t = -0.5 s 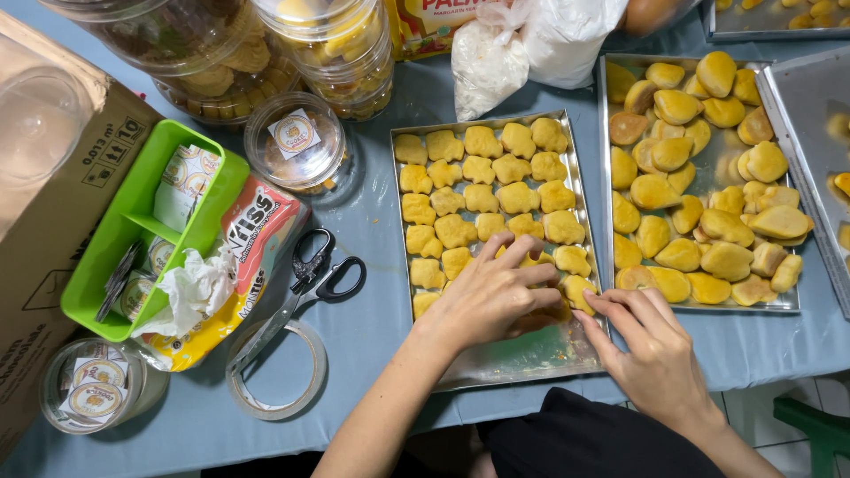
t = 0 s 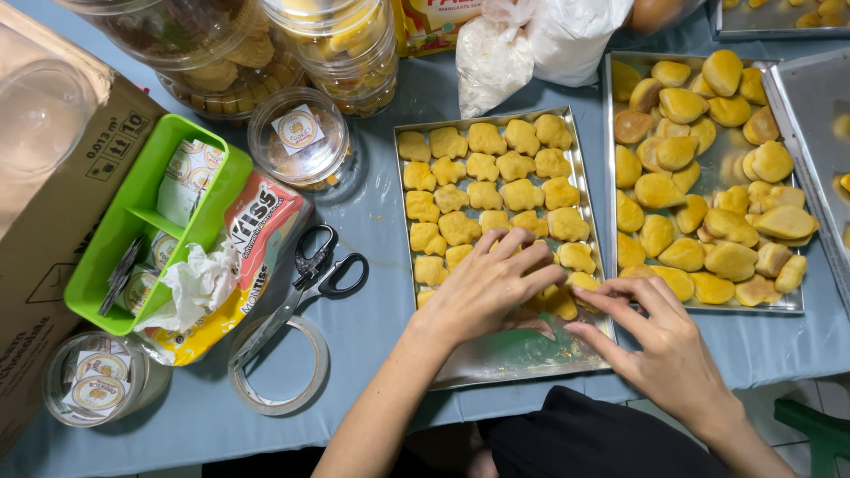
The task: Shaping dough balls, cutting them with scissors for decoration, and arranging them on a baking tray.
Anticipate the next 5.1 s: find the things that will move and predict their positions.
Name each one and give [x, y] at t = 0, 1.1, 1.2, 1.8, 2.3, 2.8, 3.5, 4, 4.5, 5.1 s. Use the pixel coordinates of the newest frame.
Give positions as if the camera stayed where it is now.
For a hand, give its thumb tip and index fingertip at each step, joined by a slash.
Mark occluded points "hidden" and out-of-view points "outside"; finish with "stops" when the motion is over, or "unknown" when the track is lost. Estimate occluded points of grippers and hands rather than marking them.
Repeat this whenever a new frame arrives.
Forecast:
yellow shaped cookie: [562, 304] [560, 298] [557, 299] [553, 300] [555, 303] [555, 303] [550, 301] [554, 294] stops
left hand: [550, 327]/[546, 283] [499, 313]/[490, 274] [493, 320]/[481, 287] [484, 296]/[490, 299] [493, 292]/[490, 295] [472, 305]/[481, 306] [481, 306]/[486, 308] [521, 310]/[524, 292] [524, 327]/[529, 284] [509, 317]/[523, 248]
right hand: [574, 330]/[578, 289] [549, 326]/[551, 280] [541, 326]/[544, 280] [529, 319]/[528, 283] [526, 320]/[529, 279] [527, 319]/[528, 279] [523, 320]/[526, 282] [553, 323]/[553, 286] [558, 324]/[558, 276] [568, 313]/[569, 281]

